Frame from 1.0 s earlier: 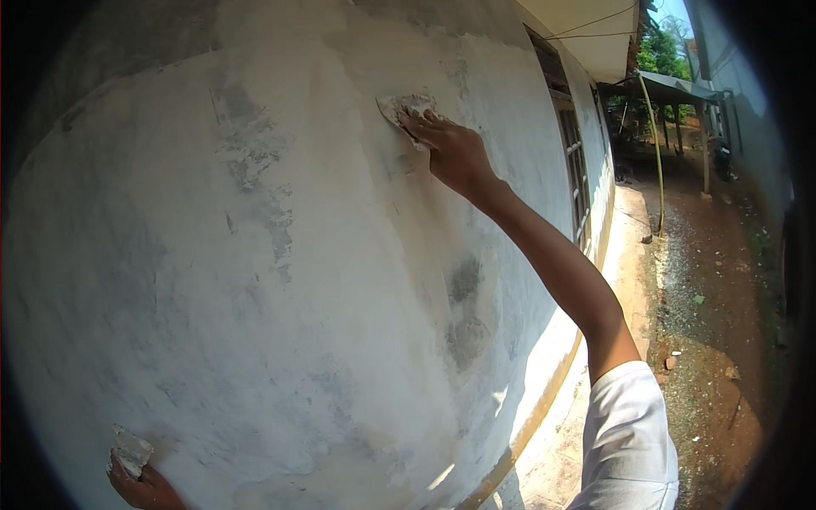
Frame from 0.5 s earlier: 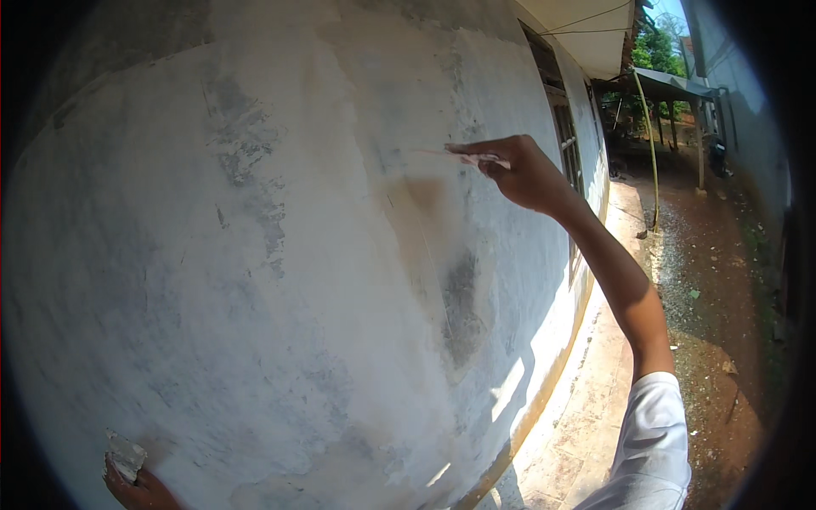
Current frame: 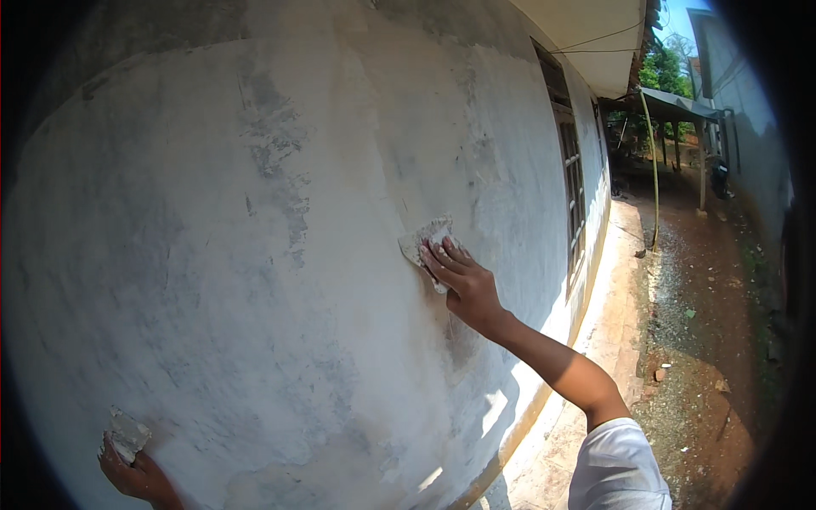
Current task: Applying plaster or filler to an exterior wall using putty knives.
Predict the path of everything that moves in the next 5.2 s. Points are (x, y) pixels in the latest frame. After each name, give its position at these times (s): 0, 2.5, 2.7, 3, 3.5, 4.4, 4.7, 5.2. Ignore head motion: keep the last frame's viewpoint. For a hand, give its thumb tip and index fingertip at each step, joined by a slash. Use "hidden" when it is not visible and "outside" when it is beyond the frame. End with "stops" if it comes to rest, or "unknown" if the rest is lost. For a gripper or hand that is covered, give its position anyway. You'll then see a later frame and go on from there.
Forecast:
wide putty knife with red, plaster-caked handle: (430, 249) (441, 8) (419, 34) (448, 173) (490, 351) (418, 166) (459, 327) (460, 105)
smaller putty knife loaded with plaster: (126, 435) (105, 466) (106, 464) (105, 464) (107, 452) (130, 440) stops
left hand: (117, 439)/(100, 433) (101, 454)/(86, 448) (102, 455)/(87, 449) (105, 457)/(88, 451) (104, 448)/(89, 443) (122, 446)/(107, 437) stops
right hand: (450, 275)/(421, 252) (463, 21)/(448, 6) (437, 45)/(415, 31) (477, 190)/(454, 176) (518, 350)/(499, 344) (455, 188)/(423, 171) (484, 345)/(462, 334) (483, 116)/(461, 96)

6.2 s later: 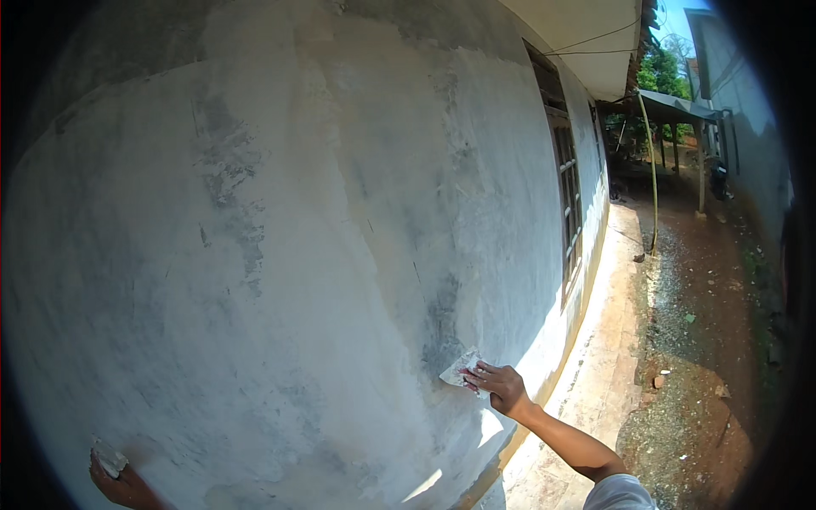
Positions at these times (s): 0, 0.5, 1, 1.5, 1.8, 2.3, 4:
wide putty knife with red, plaster-caked handle: (464, 370) (444, 299) (448, 225) (476, 300) (460, 270) (442, 131) outside
smaller putty knife loaded with plaster: (108, 459) (106, 456) (106, 457) (105, 459) (106, 458) (111, 450) (101, 480)
right hand: (495, 386)/(473, 379) (463, 322)/(442, 305) (480, 265)/(453, 242) (504, 326)/(479, 309) (483, 299)/(459, 282) (475, 160)/(447, 132) (413, 19)/(391, 5)

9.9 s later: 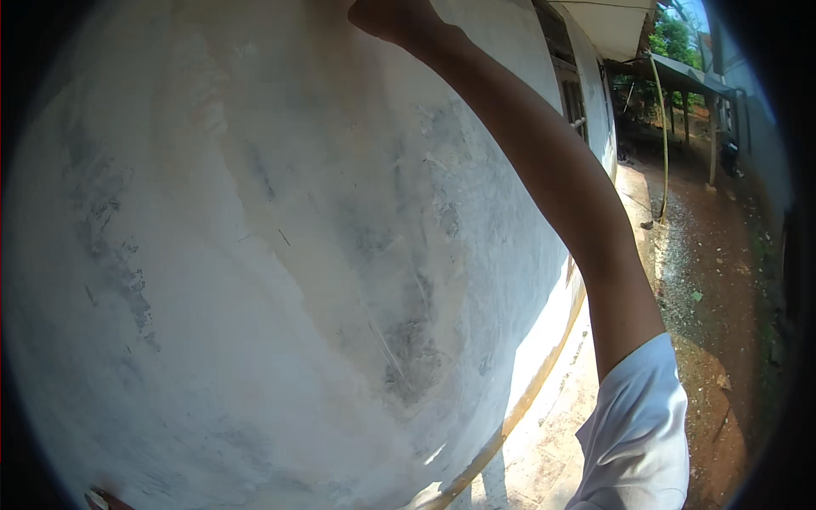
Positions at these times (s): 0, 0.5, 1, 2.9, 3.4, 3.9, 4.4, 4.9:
wide putty knife with red, plaster-caked handle: hidden (462, 377) (408, 325) (439, 135) (460, 411) (399, 273) (408, 264) outside
right hand: outside (481, 400)/(461, 386) (436, 360)/(410, 341) (475, 180)/(443, 138) (476, 425)/(454, 415) (436, 308)/(400, 283) (468, 298)/(416, 267) outside

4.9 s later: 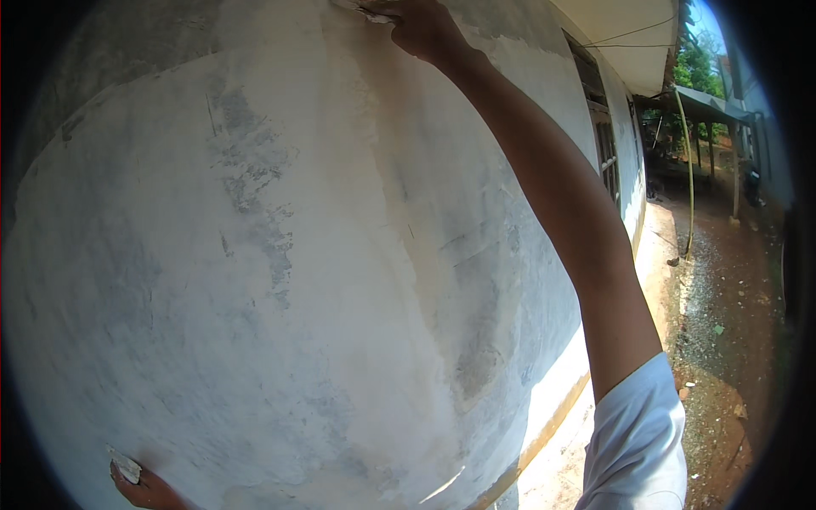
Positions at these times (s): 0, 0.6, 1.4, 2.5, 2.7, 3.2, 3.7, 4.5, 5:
wide putty knife with red, plaster-caked handle: (365, 9) (485, 360) (454, 97) (425, 35) (464, 185) (518, 323) (473, 246) (506, 175) (512, 330)
right hand: (401, 21)/(367, 7) (513, 370)/(488, 358) (489, 114)/(453, 92) (460, 48)/(430, 33) (508, 201)/(467, 186) (531, 332)/(520, 317) (501, 286)/(474, 255) (537, 214)/(511, 178) (520, 339)/(510, 323)

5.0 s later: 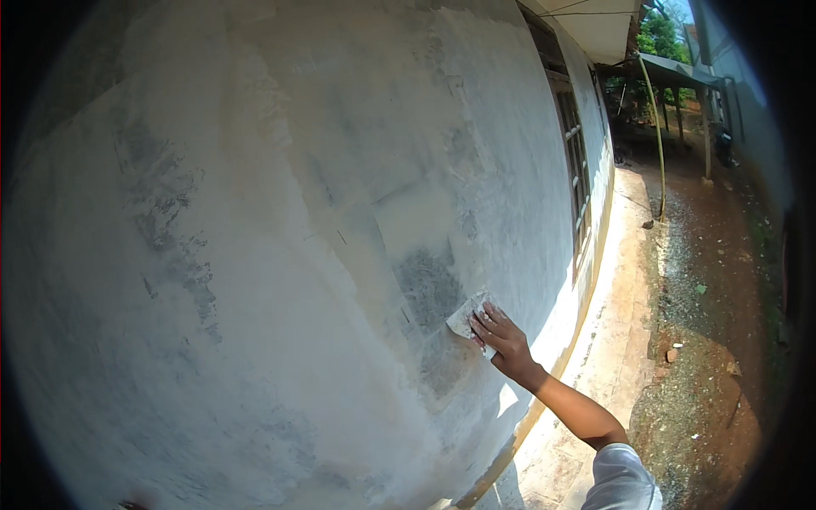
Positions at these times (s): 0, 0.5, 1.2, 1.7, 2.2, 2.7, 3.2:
wide putty knife with red, plaster-caked handle: (473, 320) (400, 214) (406, 247) (390, 17) (402, 178) (446, 184) (371, 170)
right hand: (484, 328)/(469, 313) (428, 248)/(396, 222) (427, 272)/(403, 251) (419, 43)/(380, 8) (432, 202)/(398, 179) (471, 211)/(441, 180) (404, 195)/(363, 176)

